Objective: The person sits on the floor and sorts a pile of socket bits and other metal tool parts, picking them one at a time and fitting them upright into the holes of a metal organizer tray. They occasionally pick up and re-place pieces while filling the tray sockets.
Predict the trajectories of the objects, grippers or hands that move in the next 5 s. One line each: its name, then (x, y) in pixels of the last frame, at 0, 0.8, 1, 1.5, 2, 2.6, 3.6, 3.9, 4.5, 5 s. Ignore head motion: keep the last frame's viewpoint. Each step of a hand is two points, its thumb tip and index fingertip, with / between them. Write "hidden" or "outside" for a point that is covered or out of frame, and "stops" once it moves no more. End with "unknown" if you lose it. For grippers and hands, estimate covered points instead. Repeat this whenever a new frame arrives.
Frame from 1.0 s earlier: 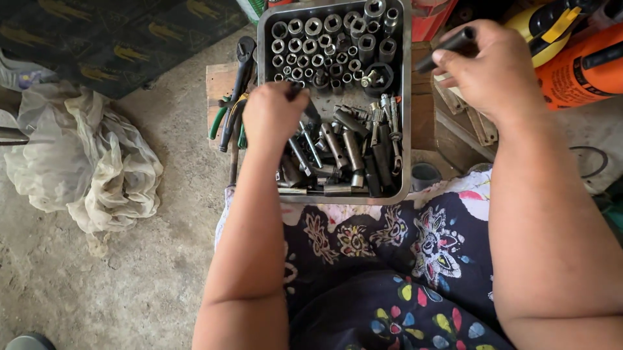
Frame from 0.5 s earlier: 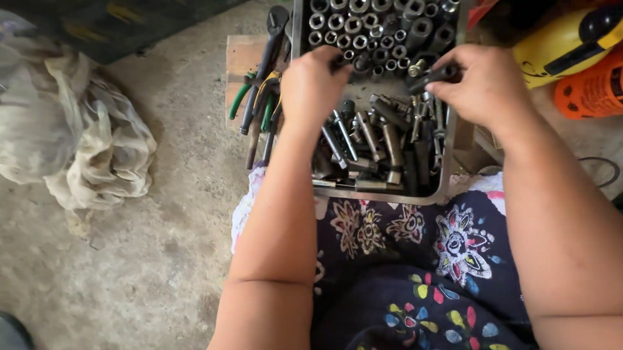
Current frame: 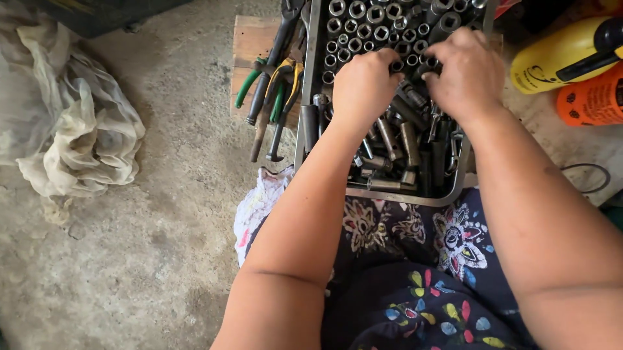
black deep socket: (427, 65) (432, 77) (432, 77) (432, 77) (432, 77) hidden hidden hidden hidden hidden
slim black socket: (395, 66) (426, 62) (424, 64) (424, 64) (424, 64) hidden hidden hidden hidden hidden
long grey steel socket: (408, 112) (408, 112) (408, 112) (412, 113) (470, 77) (415, 86) (452, 62) (478, 82) (469, 65) (476, 70)
left hand: (402, 78)/(395, 59) (421, 86)/(415, 70) (391, 84)/(392, 78) (383, 101)/(402, 93) (400, 99)/(416, 94) (376, 88)/(374, 82) (426, 109)/(396, 100) (424, 118)/(392, 101) (400, 90)/(393, 89) (400, 96)/(398, 100)
right hand: (428, 78)/(431, 57) (455, 103)/(464, 91) (454, 109)/(452, 98) (422, 123)/(427, 99) (482, 70)/(484, 66) (407, 94)/(413, 72) (449, 71)/(460, 52) (460, 87)/(469, 77) (478, 52)/(491, 44) (482, 77)/(499, 57)

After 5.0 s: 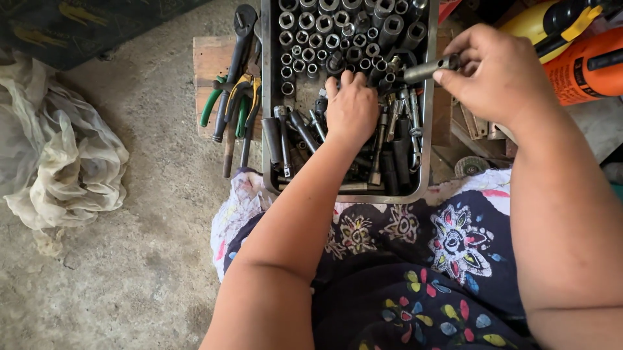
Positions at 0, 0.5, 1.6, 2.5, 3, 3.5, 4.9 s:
long grey steel socket: (429, 70) (433, 77) (397, 100) (396, 102) (374, 93) stops
small chrome-tipped socket: hidden (376, 73) (361, 84) (356, 81) hidden hidden hidden
left hand: (369, 100)/(368, 104) (368, 81)/(369, 71) (363, 95)/(359, 83) (363, 97)/(354, 75) (359, 88)/(358, 67) (353, 94)/(350, 75) (366, 96)/(356, 57)
right hand: (439, 75)/(454, 54) (436, 82)/(448, 62) (403, 110)/(405, 87) (403, 113)/(406, 90) (378, 102)/(376, 82) (397, 82)/(405, 49) (417, 90)/(417, 50)

